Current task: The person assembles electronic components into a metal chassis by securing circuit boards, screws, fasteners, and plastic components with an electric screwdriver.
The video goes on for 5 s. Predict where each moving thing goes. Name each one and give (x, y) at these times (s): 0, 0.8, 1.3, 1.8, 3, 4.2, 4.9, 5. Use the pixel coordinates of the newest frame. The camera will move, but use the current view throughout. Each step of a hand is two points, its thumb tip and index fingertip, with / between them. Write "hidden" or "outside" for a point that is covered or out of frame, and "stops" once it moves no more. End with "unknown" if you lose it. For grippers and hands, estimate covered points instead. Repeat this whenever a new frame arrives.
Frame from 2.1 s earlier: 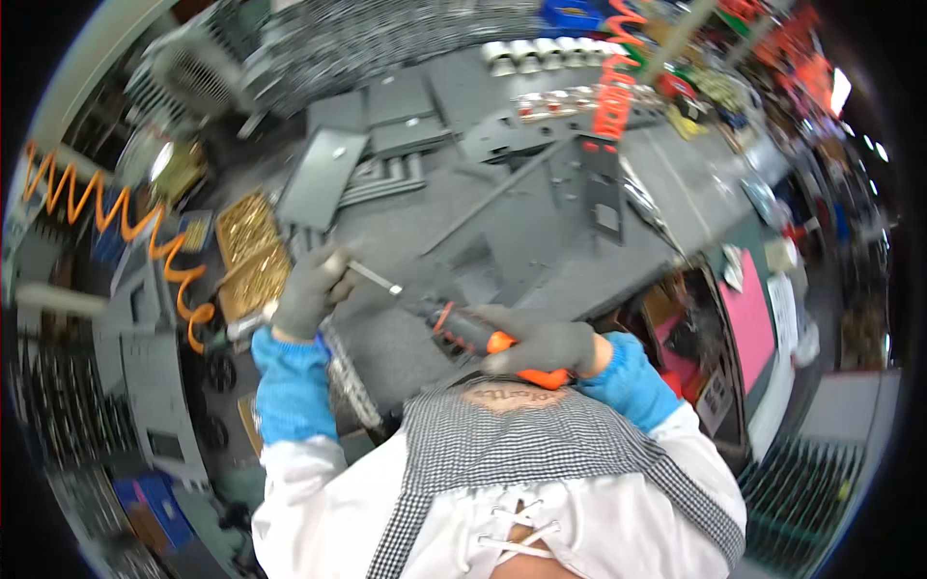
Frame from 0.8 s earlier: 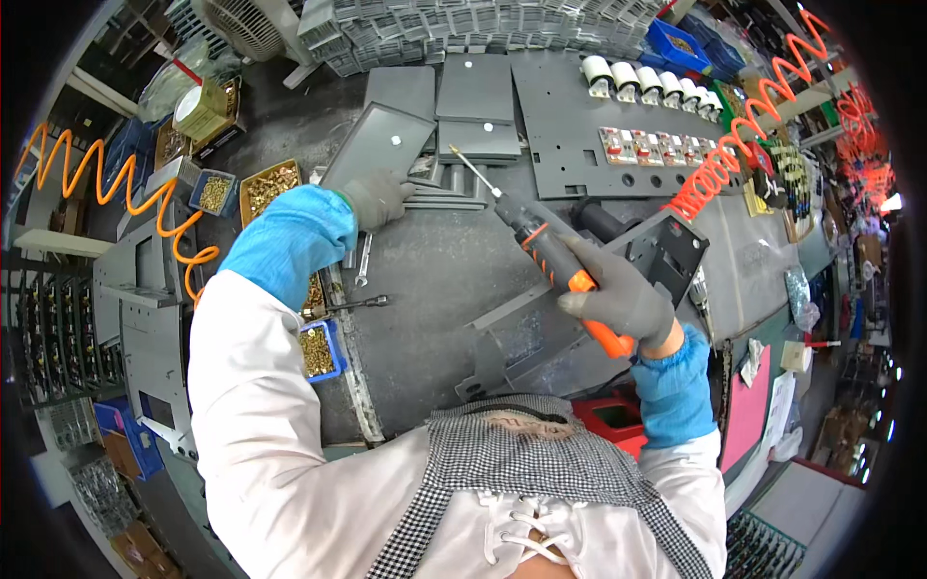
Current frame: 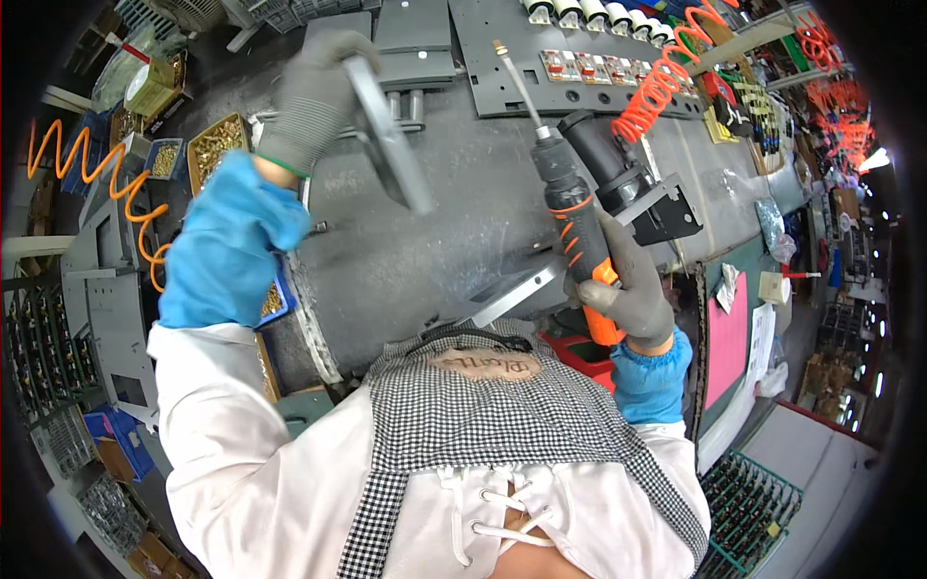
orange and black electric screwdriver: (579, 232) (593, 257) (603, 286) (652, 353) (619, 387) (630, 416) (635, 424) (635, 425)
gray metal chassis frame with black spool: (543, 275) (549, 280) (578, 264) (575, 253) stops
small gray metal divider plate: (388, 138) (515, 219) (519, 195) (526, 191) (536, 194) (583, 245) stops
left hand: (356, 72)/(374, 68) (483, 170)/(494, 145) (541, 226)/(532, 241) (541, 200)/(532, 217) (550, 209)/(535, 216) (564, 291)/(560, 277) (608, 326)/(571, 330) (610, 331)/(571, 333)
right hand: (583, 297)/(573, 219) (591, 320)/(594, 227) (604, 337)/(595, 252) (653, 387)/(651, 329) (623, 415)/(601, 380) (647, 451)/(613, 398) (648, 454)/(621, 412) (650, 454)/(621, 411)

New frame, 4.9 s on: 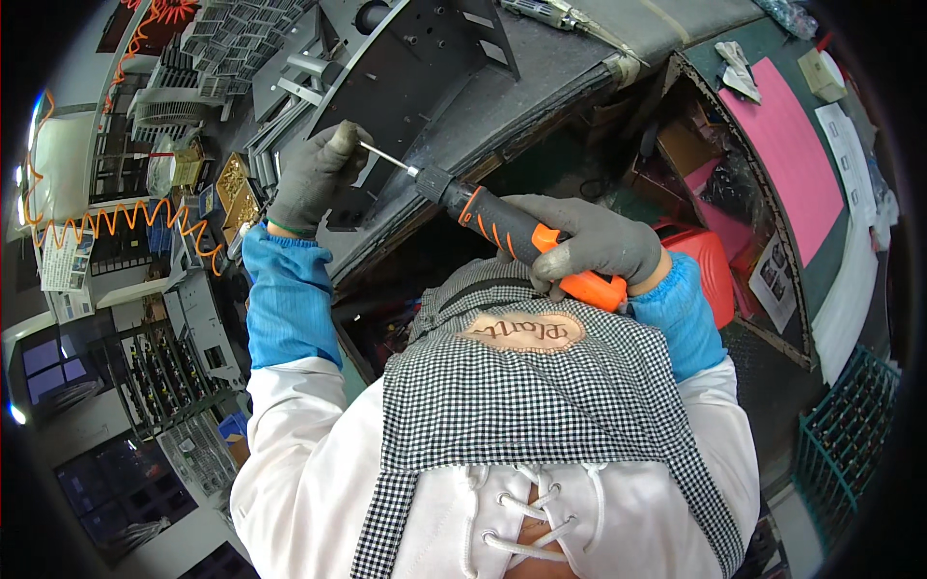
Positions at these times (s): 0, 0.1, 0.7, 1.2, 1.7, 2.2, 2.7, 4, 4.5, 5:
orange and black electric screwdriver: (504, 226) (505, 228) (531, 186) (540, 222) (502, 222) (477, 215) (467, 211) (504, 209) (669, 43) (626, 12)
left hand: (346, 122)/(366, 149) (349, 124)/(364, 151) (324, 151)/(329, 133) (334, 118)/(336, 107) (337, 96)/(347, 89) (309, 106)/(319, 98) (287, 121)/(297, 112) (293, 99)/(301, 98) (283, 197)/(289, 191) (248, 238)/(256, 235)
right hand: (549, 275)/(495, 220) (550, 274)/(495, 219) (534, 235)/(513, 170) (515, 263)/(525, 193) (485, 263)/(497, 203) (474, 253)/(467, 215) (469, 243)/(461, 212) (517, 238)/(497, 198) (654, 44)/(651, 14) outside

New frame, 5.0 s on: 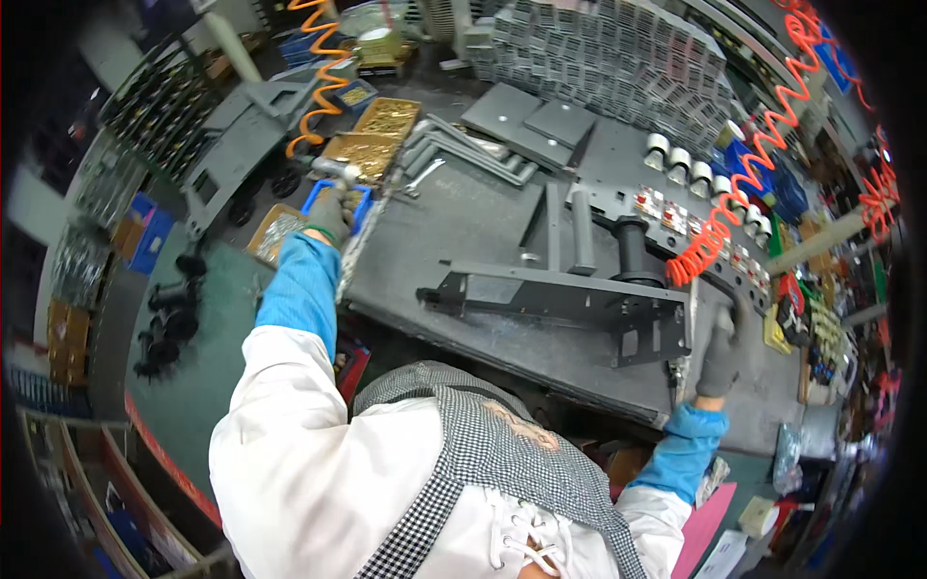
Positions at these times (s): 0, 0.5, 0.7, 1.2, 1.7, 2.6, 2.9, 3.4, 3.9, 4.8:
orange and black electric screwdriver: (707, 407) (712, 385) stops
gray metal chassis frame with black spool: (558, 300) (544, 324) (548, 323) (581, 346) (654, 411) (567, 265) (516, 286) (532, 252) (521, 252) (521, 257)
small gray metal divider plate: (545, 227) (540, 242) (539, 237) (609, 249) (707, 397) (578, 202) (538, 215) (555, 194) (543, 194) (547, 206)
gray base panel with circuit board and white motor: (620, 171) (620, 171) (620, 171) (623, 159) (582, 145) (502, 291) (492, 294) (501, 299) (497, 284) (481, 276)
left hand: (339, 183)/(347, 190) (516, 158)/(519, 168) (565, 203)/(572, 220) (604, 172)/(611, 184) (545, 182)/(548, 170) (425, 236)/(427, 241) (419, 272)/(420, 275) (425, 269)/(432, 271) (423, 270)/(420, 264) (355, 214)/(349, 201)
right hand: (716, 317)/(730, 296) (603, 304)/(596, 283) (603, 305)/(595, 287) (660, 361)/(662, 339) (707, 492)/(710, 493) (648, 284)/(647, 262) (604, 291)/(598, 268) (607, 271)/(606, 246) (598, 265)/(591, 242) (600, 277)/(598, 254)

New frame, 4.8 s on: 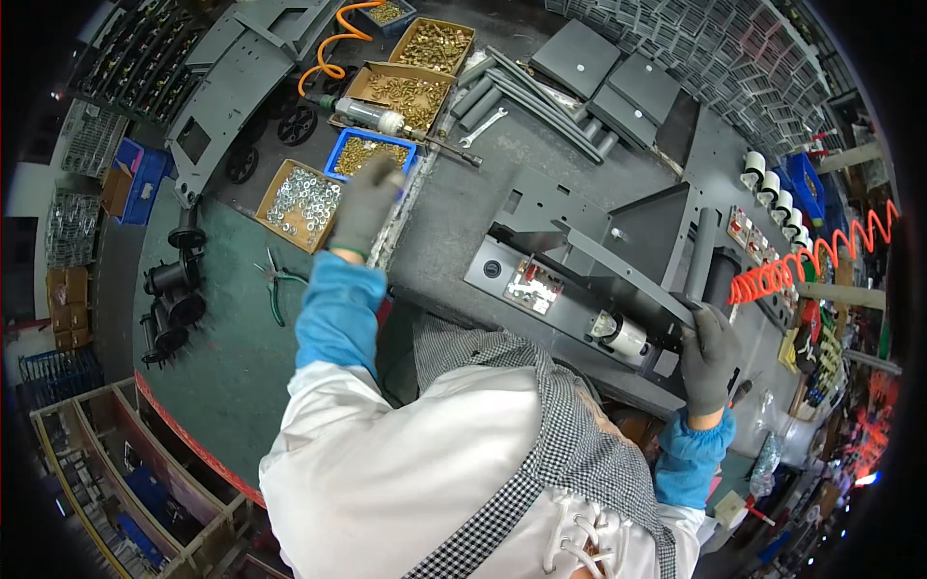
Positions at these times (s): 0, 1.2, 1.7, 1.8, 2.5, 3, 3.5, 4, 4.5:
gray metal chassis frame with black spool: (608, 272) (613, 302) (632, 292) stops
silver pneumatic screwdriver with coiled hose: (700, 341) (700, 341) (700, 341) (700, 341) (692, 322) (829, 428) (820, 395) (813, 373) (808, 350)
left hand: (405, 182)/(394, 159) (386, 107)/(386, 108) (430, 29)/(452, 28) (500, 51)/(525, 53) (625, 152)/(627, 143) (672, 176)/(673, 185) (706, 201)/(692, 227) (703, 193)/(695, 218) (689, 184)/(691, 200)
right hand: (688, 329)/(695, 309) (671, 330)/(681, 310) (667, 326)/(673, 307) (660, 324)/(668, 299) (697, 349)/(712, 342) (832, 450)/(856, 416) (839, 441)/(871, 416) (838, 401)/(862, 385) (839, 375)/(849, 357)

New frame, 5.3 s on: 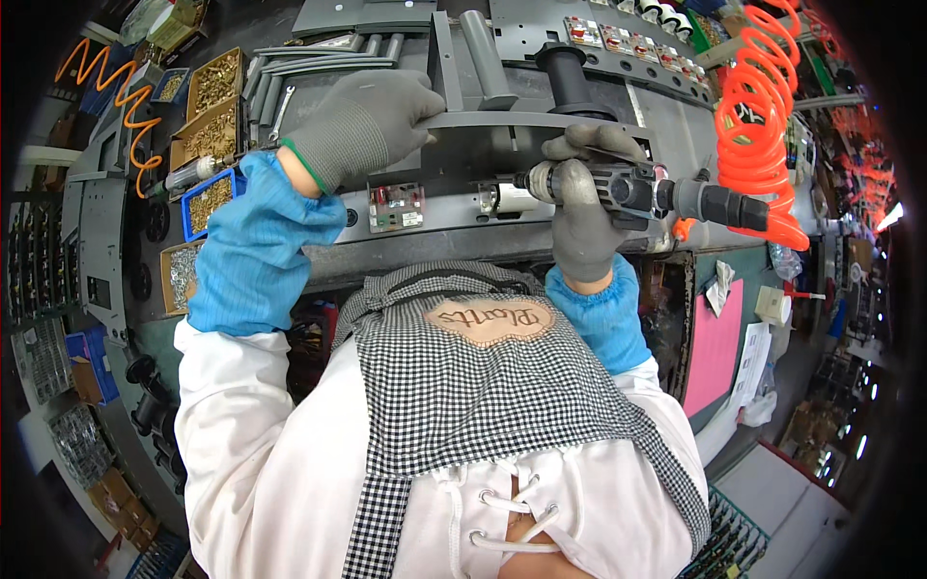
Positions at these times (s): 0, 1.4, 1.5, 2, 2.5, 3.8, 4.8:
silver pneumatic screwdriver with coiled hose: (601, 188) (542, 148) (549, 157) (786, 149) (750, 103) (406, 31) (449, 12)
left hand: (426, 137)/(423, 118) (437, 141)/(438, 111) (427, 109)/(434, 79) (360, 43)/(395, 37) (359, 64)/(392, 57) (439, 118)/(452, 103) (436, 121)/(446, 106)
right hand: (565, 169)/(598, 131) (483, 139)/(521, 104) (505, 143)/(551, 101) unknown

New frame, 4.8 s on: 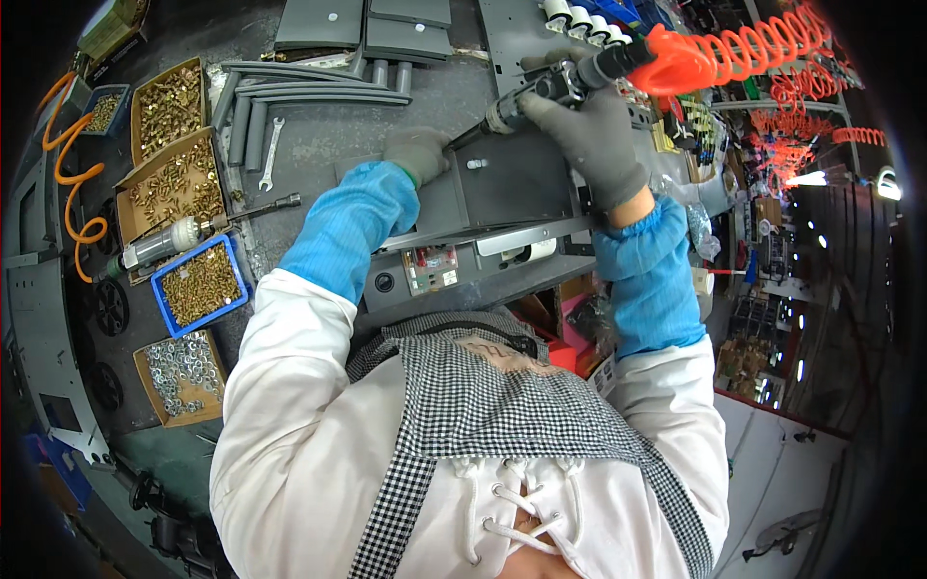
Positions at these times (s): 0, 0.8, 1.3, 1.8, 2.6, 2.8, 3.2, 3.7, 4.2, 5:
silver pneumatic screwdriver with coiled hose: (547, 91) (545, 92) (600, 155) (590, 219) (574, 294) (580, 296) (567, 308) (566, 307) (515, 314) (529, 328)
left hand: (444, 165)/(449, 147) (397, 124)/(408, 121) (328, 165)/(349, 169) (291, 229)/(319, 229) (298, 275)/(331, 278) (303, 272)/(337, 274) (298, 275)/(329, 275) (318, 269)/(354, 265) (372, 273)/(352, 232) (375, 278)/(351, 253)
right hand: (529, 105)/(537, 71) (531, 107)/(533, 80) (636, 166)/(659, 98) (636, 233)/(662, 151) (615, 305)/(647, 221) (619, 309)/(656, 228) (600, 321)/(641, 246) (595, 323)/(634, 251) (499, 329)/(513, 279) (525, 344)/(555, 287)

